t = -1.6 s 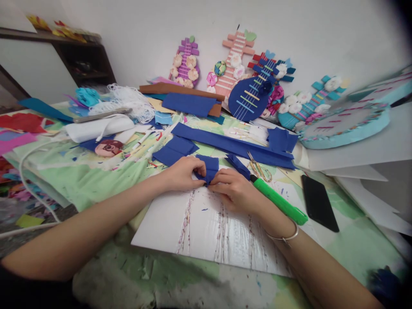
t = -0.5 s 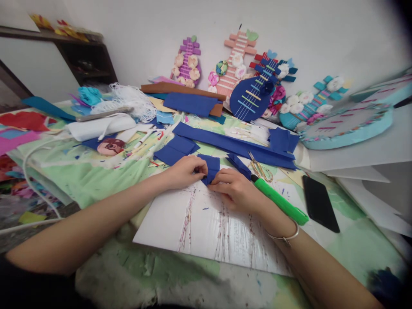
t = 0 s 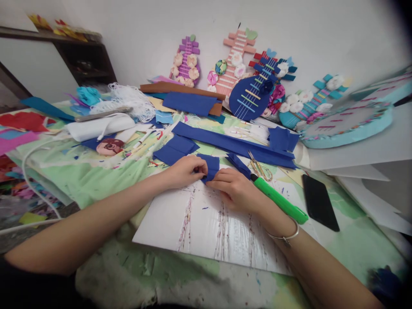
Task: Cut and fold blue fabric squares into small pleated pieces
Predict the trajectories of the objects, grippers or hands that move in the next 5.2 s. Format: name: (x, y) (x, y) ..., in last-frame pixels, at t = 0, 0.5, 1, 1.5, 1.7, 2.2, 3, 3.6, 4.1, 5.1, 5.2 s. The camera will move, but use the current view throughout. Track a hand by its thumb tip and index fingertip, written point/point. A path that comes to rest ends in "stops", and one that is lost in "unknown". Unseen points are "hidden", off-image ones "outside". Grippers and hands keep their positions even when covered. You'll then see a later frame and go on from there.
left hand: (202, 174)/(204, 176) (201, 174)/(204, 172) (203, 172)/(205, 167) (192, 171)/(204, 164) (188, 169)/(202, 163) (187, 165)/(202, 161) (198, 172)/(211, 180) (203, 182)/(213, 193) (197, 187)/(211, 195) (197, 186)/(208, 189) (196, 187)/(208, 190)
right hand: (220, 190)/(206, 189) (218, 190)/(208, 194) (217, 190)/(208, 195) (218, 190)/(208, 195) (219, 191)/(208, 196) (219, 187)/(209, 193) (226, 179)/(210, 171) (222, 181)/(216, 182) (219, 179)/(215, 178) (217, 180)/(213, 175) (217, 180)/(213, 174)

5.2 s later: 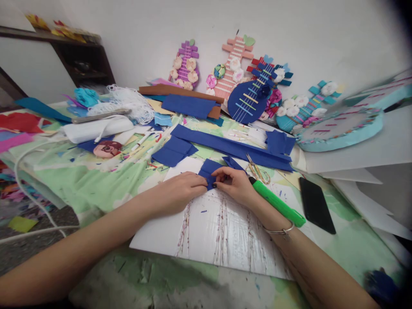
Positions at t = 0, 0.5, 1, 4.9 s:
right hand: (216, 184)/(212, 178) (217, 184)/(212, 177) (217, 184)/(212, 174) (232, 189)/(217, 184)

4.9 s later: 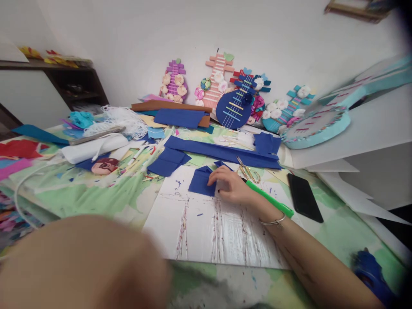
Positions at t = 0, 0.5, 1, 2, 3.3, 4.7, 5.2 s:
right hand: (224, 190)/(210, 187) (212, 190)/(204, 183) (214, 181)/(205, 180) (211, 183)/(204, 186) (209, 187)/(204, 184) (209, 187)/(206, 182) (218, 187)/(208, 179)

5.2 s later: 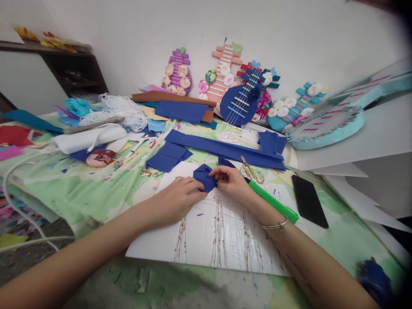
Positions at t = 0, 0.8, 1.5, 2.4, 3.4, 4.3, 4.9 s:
small blue fabric square: (205, 178) (199, 173) (198, 172) (198, 176) (200, 174) (203, 175) (199, 176)
left hand: (195, 198)/(208, 197) (194, 197)/(206, 191) (194, 197)/(201, 193) (185, 196)/(198, 187) (195, 182)/(194, 186) (193, 175)/(198, 174) (190, 181)/(191, 177)
right hand: (220, 185)/(210, 177) (219, 184)/(207, 183) (214, 190)/(203, 195) (215, 189)/(207, 194) (217, 184)/(207, 182) (208, 186)/(205, 178) (214, 178)/(207, 181)

